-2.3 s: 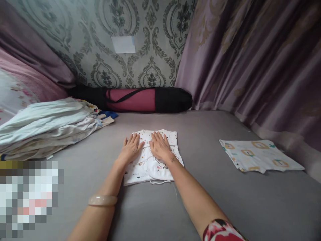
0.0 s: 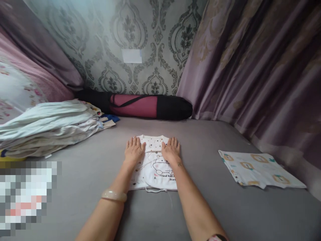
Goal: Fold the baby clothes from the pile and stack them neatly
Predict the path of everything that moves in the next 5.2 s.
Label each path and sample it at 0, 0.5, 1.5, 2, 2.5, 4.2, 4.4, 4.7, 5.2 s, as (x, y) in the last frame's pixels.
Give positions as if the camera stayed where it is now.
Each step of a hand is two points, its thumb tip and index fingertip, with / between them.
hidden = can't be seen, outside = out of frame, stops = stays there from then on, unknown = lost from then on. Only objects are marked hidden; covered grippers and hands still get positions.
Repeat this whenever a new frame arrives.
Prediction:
white speckled baby shirt: (153, 163) (153, 163) (152, 162) (152, 162) (152, 164) (152, 163) (152, 164) (152, 161) (153, 151)
left hand: (145, 143)/(138, 138) (149, 142)/(145, 135) (148, 143)/(142, 137) (151, 163)/(147, 151) (148, 171)/(150, 161) unknown
right hand: (163, 141)/(171, 137) (158, 141)/(161, 134) (156, 144)/(157, 138) (163, 165)/(164, 153) (157, 184)/(153, 175) (183, 189)/(175, 190) (185, 189)/(174, 188) (181, 181)/(175, 181) (177, 152)/(172, 147)

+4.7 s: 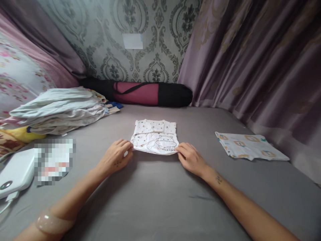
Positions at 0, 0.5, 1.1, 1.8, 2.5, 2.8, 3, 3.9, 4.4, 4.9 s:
white speckled baby shirt: (155, 137) (156, 131) stops
left hand: (131, 150)/(132, 151) (136, 127)/(138, 126) (138, 121)/(140, 119) (140, 119)/(138, 119) (154, 127)/(154, 122) (155, 128)/(153, 122) (155, 128)/(153, 122) (153, 125)/(152, 121) (151, 125)/(149, 120) (147, 125)/(143, 119)
right hand: (181, 152)/(175, 153) (177, 131)/(173, 127) (175, 123)/(172, 123) (174, 123)/(175, 122) (157, 130)/(155, 122) (158, 130)/(154, 123) (158, 130)/(154, 124) (157, 126)/(156, 120) (158, 126)/(158, 120) (163, 125)/(165, 120)

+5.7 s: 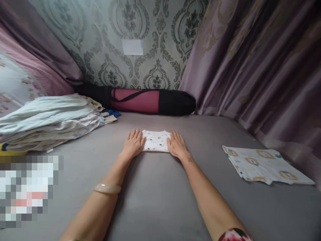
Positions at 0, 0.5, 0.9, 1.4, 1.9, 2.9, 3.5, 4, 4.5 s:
left hand: (144, 138)/(141, 131) (143, 137)/(142, 132) (140, 136)/(140, 131) (137, 136)/(141, 130) (135, 135)/(139, 131) (129, 130)/(131, 127) (147, 139)/(147, 133) (143, 136)/(142, 132) (138, 134)/(138, 131)
right hand: (169, 138)/(172, 132) (167, 139)/(170, 132) (164, 137)/(167, 131) (154, 138)/(156, 132) (147, 139)/(149, 133) (129, 141)/(133, 132) (156, 140)/(159, 134) (167, 138)/(172, 133) (172, 135)/(172, 134)

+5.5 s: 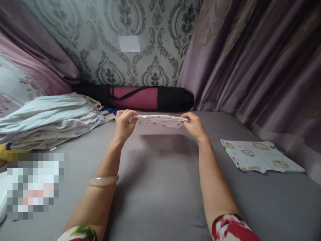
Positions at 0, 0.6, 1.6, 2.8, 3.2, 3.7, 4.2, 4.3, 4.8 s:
white speckled baby shirt: (159, 121) (158, 142) stops
left hand: (136, 119)/(138, 117) (134, 142)/(140, 144) (160, 141)/(157, 133) (133, 138)/(136, 131) (130, 137)/(132, 132) (129, 136)/(132, 131) (133, 135)/(136, 131) (136, 136)/(139, 131) (152, 144)/(153, 135)
right hand: (183, 122)/(179, 120) (185, 144)/(177, 143) (168, 141)/(170, 134) (149, 140)/(151, 132) (141, 138)/(144, 130) (134, 137)/(138, 129) (140, 131)/(141, 127) (147, 131)/(147, 125) (153, 141)/(152, 133)

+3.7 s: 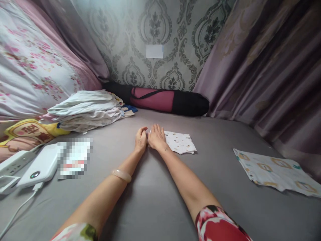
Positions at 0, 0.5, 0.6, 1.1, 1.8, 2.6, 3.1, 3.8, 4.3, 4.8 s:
white speckled baby shirt: (173, 142) (174, 142) (175, 142) (174, 141) (171, 142) (173, 143) (173, 143) (210, 148) outside outside
left hand: (145, 132)/(147, 128) (149, 131)/(151, 128) (152, 132)/(154, 129) (165, 142)/(166, 134) (160, 139)/(161, 134) (152, 134)/(149, 131) (154, 138)/(152, 138) (184, 129)/(183, 127) (246, 151)/(246, 150) (265, 165)/(259, 160)
right hand: (149, 133)/(153, 127) (155, 129)/(156, 125) (161, 129)/(162, 124) (166, 140)/(166, 133) (177, 138)/(180, 133) (192, 137)/(191, 139) (186, 144)/(186, 142) (214, 147)/(214, 147) (301, 173)/(297, 170) outside/(317, 170)

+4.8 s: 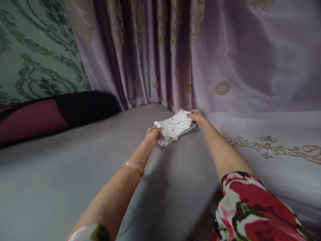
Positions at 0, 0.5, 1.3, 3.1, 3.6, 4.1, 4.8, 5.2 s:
white speckled baby shirt: (175, 125) (171, 122) (167, 124) (44, 160) stops
left hand: (162, 129)/(160, 127) (163, 131)/(160, 131) (136, 140)/(132, 138) unknown
right hand: (188, 116)/(185, 114) (187, 118)/(185, 116) (175, 121)/(178, 119) unknown

